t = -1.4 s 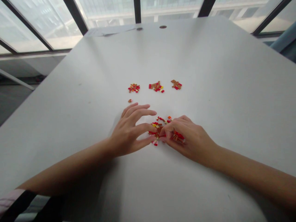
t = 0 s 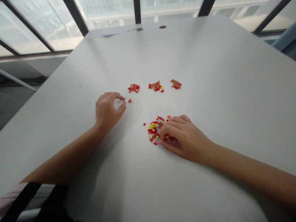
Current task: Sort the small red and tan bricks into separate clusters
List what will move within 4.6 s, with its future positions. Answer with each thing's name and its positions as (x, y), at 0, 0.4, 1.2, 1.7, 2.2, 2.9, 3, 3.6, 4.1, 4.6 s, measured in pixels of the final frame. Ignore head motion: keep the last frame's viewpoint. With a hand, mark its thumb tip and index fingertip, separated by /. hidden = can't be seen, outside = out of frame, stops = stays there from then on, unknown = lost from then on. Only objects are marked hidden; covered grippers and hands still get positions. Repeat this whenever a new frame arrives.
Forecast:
small tan brick: hidden hidden (160, 132) (151, 128) (144, 120) (128, 101) (129, 101) (124, 105) stops
left hand: (123, 102)/(123, 100) (120, 103)/(122, 104) (123, 104)/(126, 103) (149, 127)/(148, 127) (141, 118)/(142, 118) (125, 103)/(125, 100) (126, 102)/(126, 100) (129, 105)/(129, 101) (130, 106)/(130, 102) (134, 109)/(135, 108)
right hand: (160, 138)/(163, 139) (162, 134)/(162, 139) (165, 130)/(168, 136) (158, 127)/(159, 131) (159, 123)/(159, 127) (167, 135)/(163, 138) (164, 139)/(159, 142) (165, 138)/(158, 140) (162, 137)/(159, 139) (160, 135)/(160, 137)

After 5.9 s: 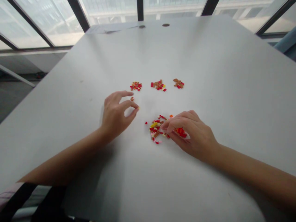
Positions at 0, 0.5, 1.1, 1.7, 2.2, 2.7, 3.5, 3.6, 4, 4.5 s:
small cream brick: (138, 109) (131, 104) (132, 102) (131, 100) (131, 99) hidden hidden hidden hidden hidden
small cream brick: hidden hidden hidden (169, 137) (162, 133) (144, 113) (132, 103) (134, 103) (133, 101) (132, 98)
left hand: (136, 107)/(137, 109) (128, 103)/(126, 105) (128, 104)/(128, 104) (135, 108)/(137, 107) (158, 132)/(159, 133) (141, 111)/(141, 112) (129, 103)/(128, 103) (130, 103)/(130, 102) (148, 119)/(147, 119) (156, 129)/(156, 131)
right hand: (166, 129)/(168, 133) (178, 134)/(180, 138) (176, 133)/(178, 136) (170, 135)/(170, 138) (166, 132)/(171, 136) (168, 137)/(167, 140) (170, 146)/(169, 147) (170, 145)/(170, 147) (167, 134)/(167, 136) (165, 134)/(165, 138)

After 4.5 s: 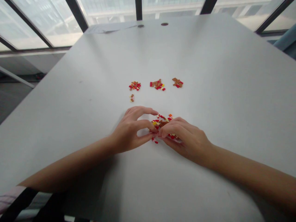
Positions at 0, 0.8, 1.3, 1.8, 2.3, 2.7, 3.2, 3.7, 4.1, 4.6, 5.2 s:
small cream brick: (158, 133) (129, 102) (132, 97) hidden hidden hidden hidden hidden hidden hidden hidden
small pale brick: hidden hidden hidden (159, 147) (161, 135) (159, 131) (134, 105) (133, 102) (135, 103) hidden hidden
left hand: (154, 130)/(154, 132) (128, 102)/(126, 102) (127, 100)/(128, 96) (132, 102)/(128, 100) (149, 118)/(146, 119) (154, 129)/(156, 131) (132, 104)/(133, 104) (131, 102)/(132, 102) (134, 104)/(133, 104) (131, 103)/(132, 102) (130, 102)/(132, 97)
right hand: (163, 134)/(162, 139) (166, 148)/(166, 152) (167, 145)/(162, 147) (165, 149)/(161, 148) (164, 135)/(166, 135) (160, 132)/(163, 134) (167, 140)/(164, 143) (170, 142)/(167, 145) (168, 143)/(163, 147) (167, 142)/(163, 145) (168, 144)/(165, 149)

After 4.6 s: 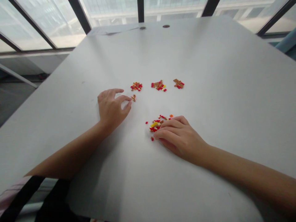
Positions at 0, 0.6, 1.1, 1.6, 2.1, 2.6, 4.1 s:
small pale yellow brick: hidden hidden (155, 160) (155, 159) (153, 136) (151, 126) (131, 103)
left hand: (129, 101)/(130, 100) (128, 100)/(130, 95) (134, 104)/(134, 104) (134, 104)/(135, 105) (146, 120)/(147, 120) (147, 125)/(149, 126) (128, 104)/(128, 104)
right hand: (160, 135)/(156, 138) (160, 137)/(158, 141) (161, 137)/(158, 138) (156, 158)/(156, 159) (156, 135)/(158, 139) (155, 127)/(155, 132) (162, 133)/(160, 135)

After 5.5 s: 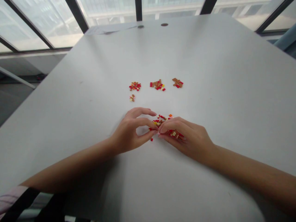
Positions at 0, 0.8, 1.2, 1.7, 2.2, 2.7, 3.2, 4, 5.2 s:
small white brick: (158, 131) (134, 101) (135, 103) hidden hidden hidden hidden hidden hidden
small white brick: hidden hidden hidden (161, 137) (158, 130) (154, 123) (134, 103) hidden hidden
left hand: (154, 129)/(156, 131) (132, 103)/(132, 100) (132, 104)/(133, 104) (141, 109)/(144, 111) (154, 129)/(154, 129) (150, 121)/(150, 122) (131, 103)/(133, 101) (136, 105)/(137, 106) (138, 107)/(140, 109)
right hand: (161, 134)/(161, 134) (168, 139)/(163, 139) (166, 139)/(162, 138) (164, 136)/(160, 135) (162, 130)/(163, 129) (164, 130)/(163, 131) (168, 140)/(166, 142) (168, 139)/(166, 142) (164, 139)/(163, 141)

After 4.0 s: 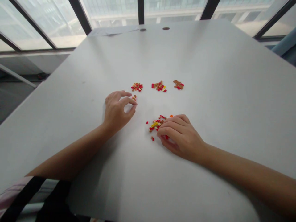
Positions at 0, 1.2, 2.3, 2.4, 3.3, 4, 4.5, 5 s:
small pale brick: hidden (154, 134) (153, 127) (152, 127) (135, 103) hidden hidden hidden
left hand: (134, 104)/(135, 105) (136, 106)/(137, 107) (149, 126)/(151, 127) (148, 125)/(150, 126) (132, 103)/(134, 102) (137, 109)/(138, 109) (139, 111)/(140, 112) (139, 110)/(140, 113)
right hand: (161, 133)/(159, 136) (157, 134)/(156, 135) (155, 129)/(155, 130) (155, 129)/(155, 130) (161, 133)/(155, 133) (164, 128)/(160, 127) (163, 129)/(158, 128) (163, 130)/(156, 128)

